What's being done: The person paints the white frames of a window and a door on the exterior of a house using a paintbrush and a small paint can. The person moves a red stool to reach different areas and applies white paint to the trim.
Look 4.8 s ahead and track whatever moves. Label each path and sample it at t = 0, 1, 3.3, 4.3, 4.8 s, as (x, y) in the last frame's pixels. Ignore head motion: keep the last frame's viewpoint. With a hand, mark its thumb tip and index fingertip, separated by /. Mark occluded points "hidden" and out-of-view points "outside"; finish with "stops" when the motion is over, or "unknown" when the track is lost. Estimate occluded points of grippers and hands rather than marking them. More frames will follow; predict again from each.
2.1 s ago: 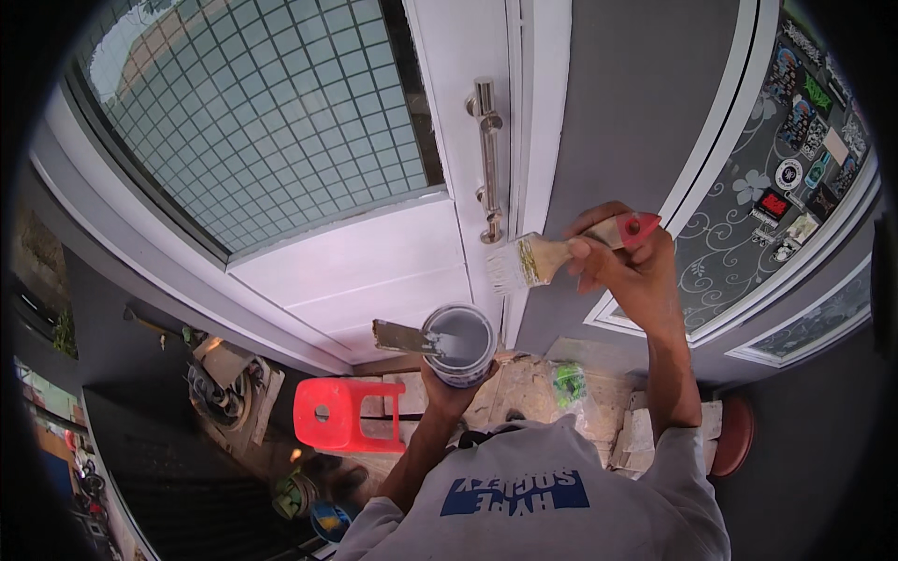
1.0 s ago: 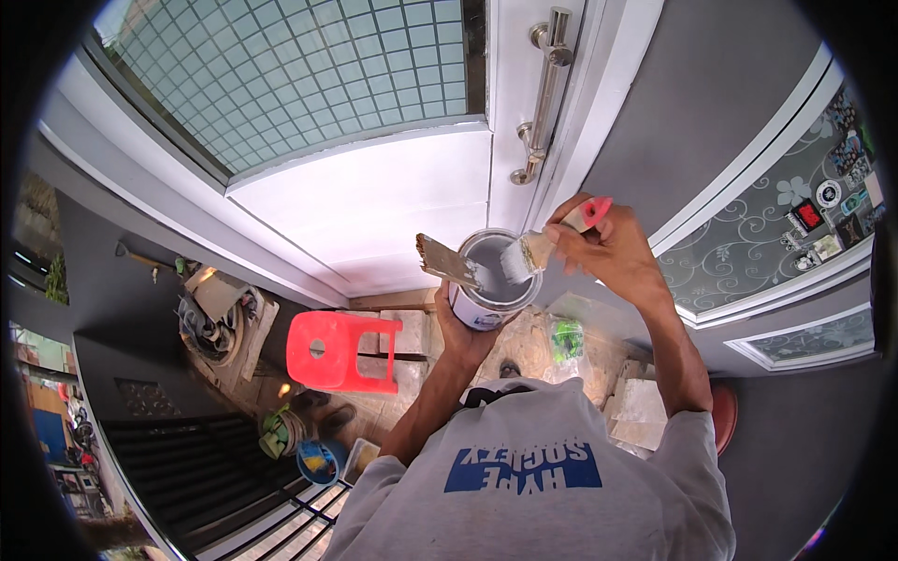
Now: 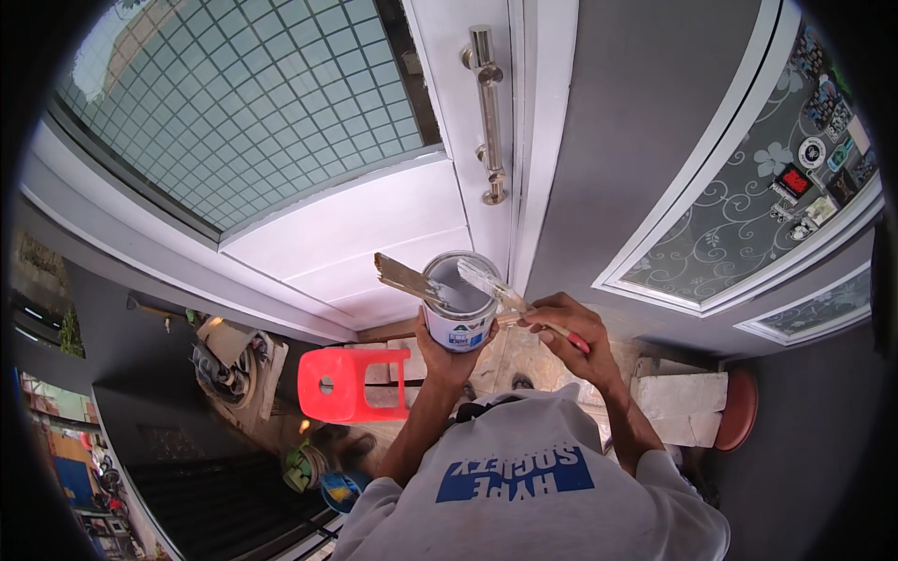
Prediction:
wooden paintbrush with red tip: (519, 306) (509, 317) (537, 232) (537, 211) (544, 200)
small paint can with stir stick: (460, 299) (473, 303) (454, 373) (467, 341) (468, 341)
left hand: (417, 307)/(456, 287) (436, 309)/(471, 289) (439, 359)/(457, 347) (447, 342)/(468, 333) (448, 341)/(467, 332)
right hand: (538, 340)/(527, 314) (526, 360)/(511, 348) (539, 249)/(538, 233) (534, 218)/(540, 204) (533, 204)/(542, 187)

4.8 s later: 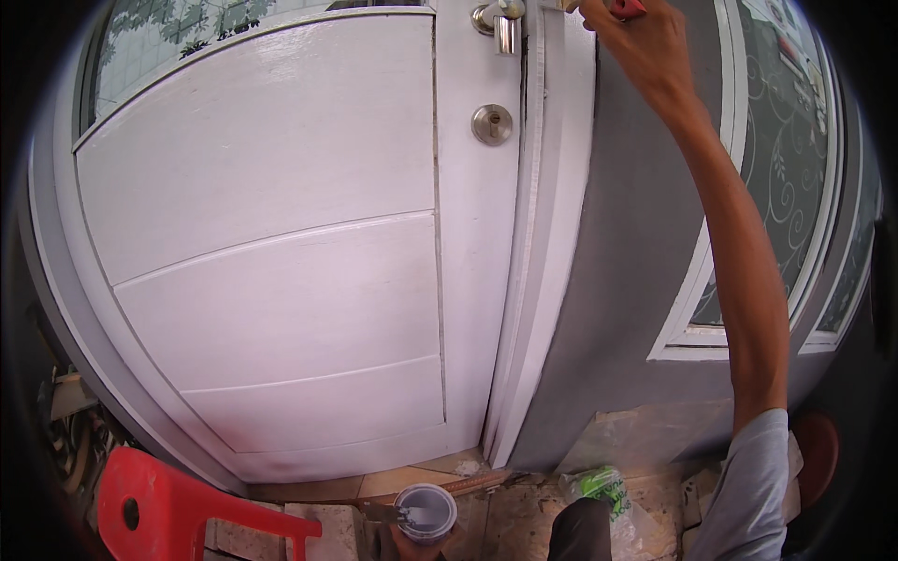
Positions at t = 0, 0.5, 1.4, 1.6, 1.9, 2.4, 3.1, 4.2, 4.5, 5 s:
wooden paintbrush with red tip: (596, 4) (556, 14) (587, 48) (572, 166) (587, 48) (561, 252) (529, 343) (478, 320) (501, 271) (506, 276)
right hand: outside outside (586, 49)/(584, 47) (571, 149)/(574, 154) (586, 52)/(582, 43) (555, 240)/(558, 242) (530, 348)/(529, 333) (480, 331)/(479, 312) (494, 288)/(495, 262) (493, 294)/(502, 267)

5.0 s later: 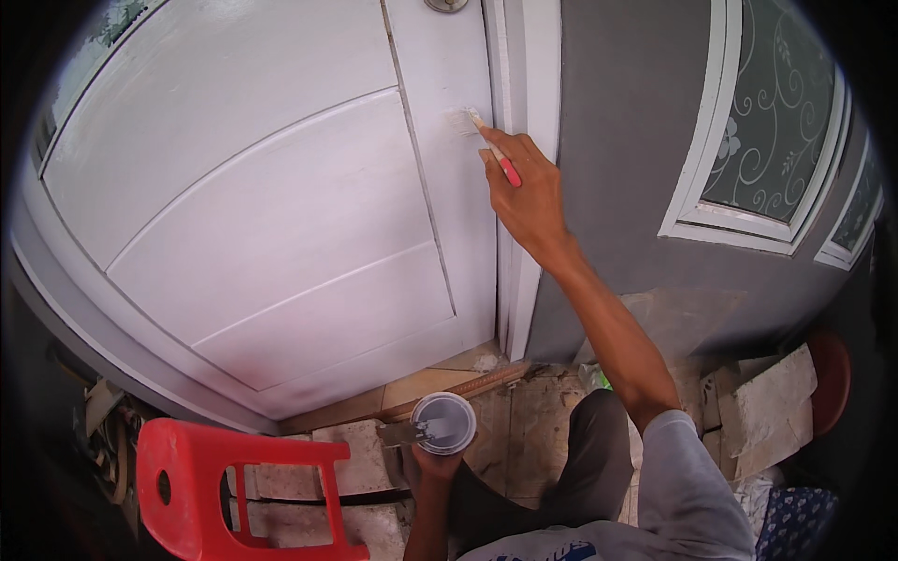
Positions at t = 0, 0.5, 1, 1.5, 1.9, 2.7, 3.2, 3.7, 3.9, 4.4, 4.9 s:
wooden paintbrush with red tip: (490, 142) (466, 134) (477, 154) (476, 150) (472, 200) (526, 250) (536, 224) (533, 218) (521, 255) (563, 205) (600, 142)
right hand: (478, 163)/(484, 133) (467, 156)/(461, 133) (477, 171)/(473, 151) (477, 171)/(470, 150) (471, 207)/(465, 189) (526, 265)/(521, 246) (531, 245)/(531, 218) (528, 235)/(528, 213) (520, 271)/(519, 249) (565, 227)/(564, 199) (588, 154)/(588, 129)

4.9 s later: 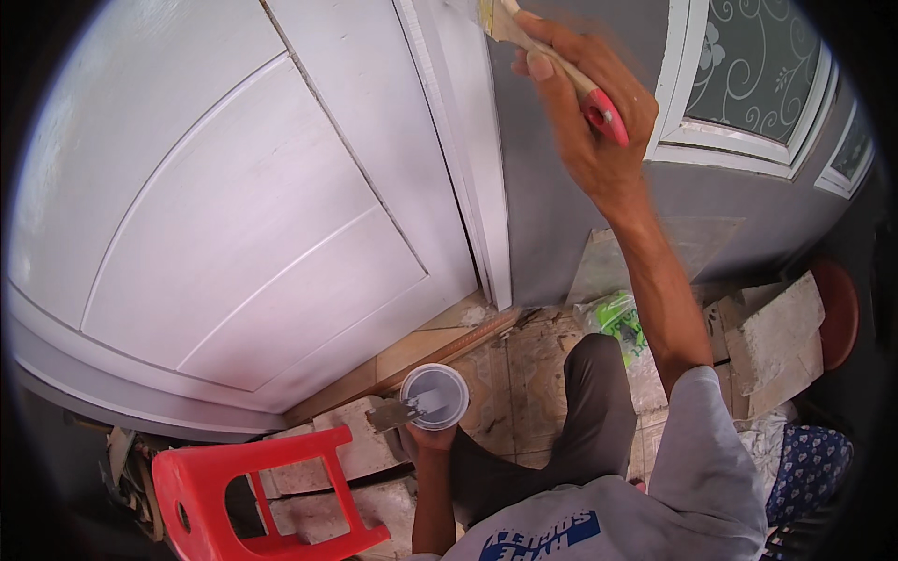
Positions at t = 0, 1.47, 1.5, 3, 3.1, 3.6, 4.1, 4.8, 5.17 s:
wooden paintbrush with red tip: (539, 53) (517, 244) (521, 265) (479, 213) (475, 220) (487, 192) (494, 303) (491, 310) (494, 315)
small paint can with stir stick: (434, 397) (429, 407) (429, 408) (426, 418) (425, 417) (429, 415) (426, 424) (417, 439) (416, 439)
left hand: (397, 400)/(422, 379) (400, 403)/(423, 384) (400, 403)/(424, 384) (393, 411)/(418, 391) (393, 410)/(417, 390) (395, 412)/(418, 391) (396, 413)/(419, 389) (392, 422)/(414, 395) (388, 425)/(414, 396)
right hand: (525, 70)/(520, 40) (524, 260)/(516, 239) (524, 272)/(515, 252) (476, 241)/(473, 215) (477, 244)/(473, 220) (488, 221)/(477, 193) (496, 315)/(492, 297) (490, 318)/(488, 307) (494, 326)/(491, 313)

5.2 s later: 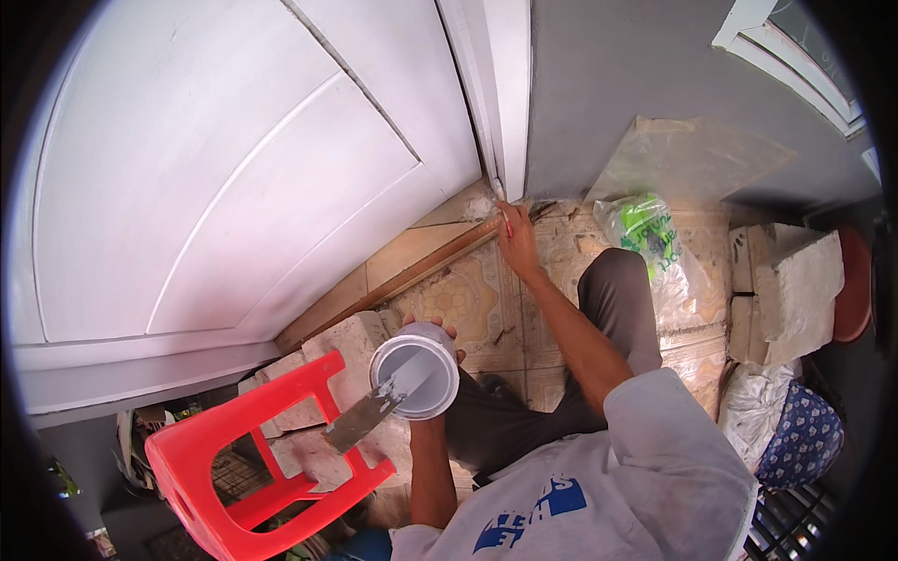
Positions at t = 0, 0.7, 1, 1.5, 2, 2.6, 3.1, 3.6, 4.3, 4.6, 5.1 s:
wooden paintbrush with red tip: (502, 209) (495, 222) (491, 221) (497, 219) (495, 221) (502, 226) (491, 217) (500, 218) (500, 212) (502, 198) (505, 163)
small paint can with stir stick: (415, 372) (415, 370) (413, 370) (414, 372) (414, 370) (417, 367) (418, 369) (417, 368) (419, 363) (422, 359) (422, 350)
left hand: (380, 357)/(409, 318) (389, 351)/(411, 313) (389, 351)/(410, 315) (383, 351)/(412, 315) (386, 350)/(412, 315) (390, 346)/(415, 311) (386, 350)/(416, 314) (388, 349)/(415, 314) (390, 341)/(418, 307) stops
right hand: (503, 222)/(499, 206) (493, 240)/(492, 226) (491, 237)/(486, 225) (499, 240)/(492, 234) (497, 246)/(492, 240) (505, 238)/(502, 231) (493, 222)/(497, 210) (494, 228)/(500, 214) (495, 225)/(503, 206) (498, 220)/(497, 192) (507, 192)/(500, 159)

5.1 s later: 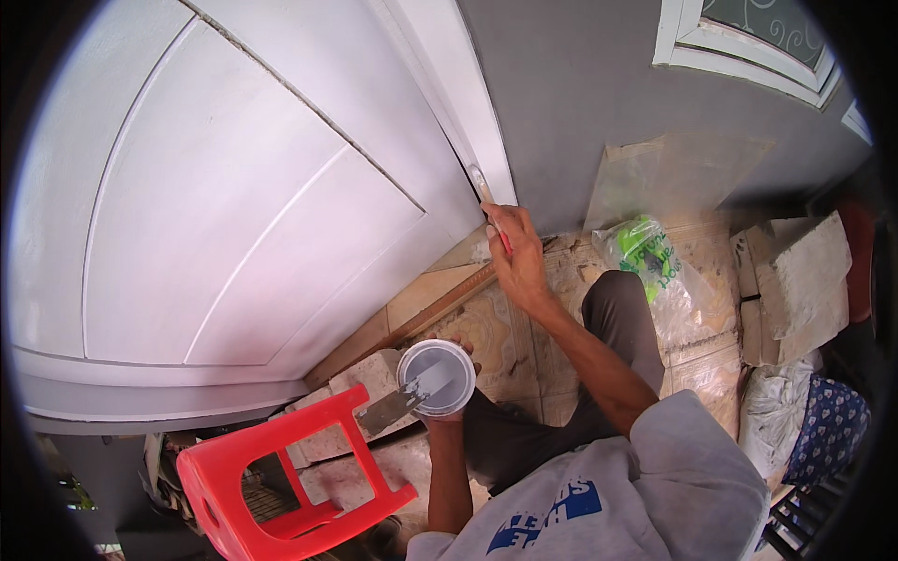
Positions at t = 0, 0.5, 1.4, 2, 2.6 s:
wooden paintbrush with red tip: (491, 209) (453, 93) (384, 177) (404, 200) (444, 335)
small paint can with stir stick: (436, 379) (446, 356) (464, 362) (451, 342) (465, 336)
left hand: (405, 366)/(431, 338) (410, 358)/(432, 333) (415, 366)/(437, 342) (416, 359)/(435, 331) (419, 354)/(438, 326)
right hand: (495, 233)/(486, 206) (465, 136)/(446, 93) (414, 214)/(394, 187) (415, 215)/(403, 192) (439, 342)/(446, 330)

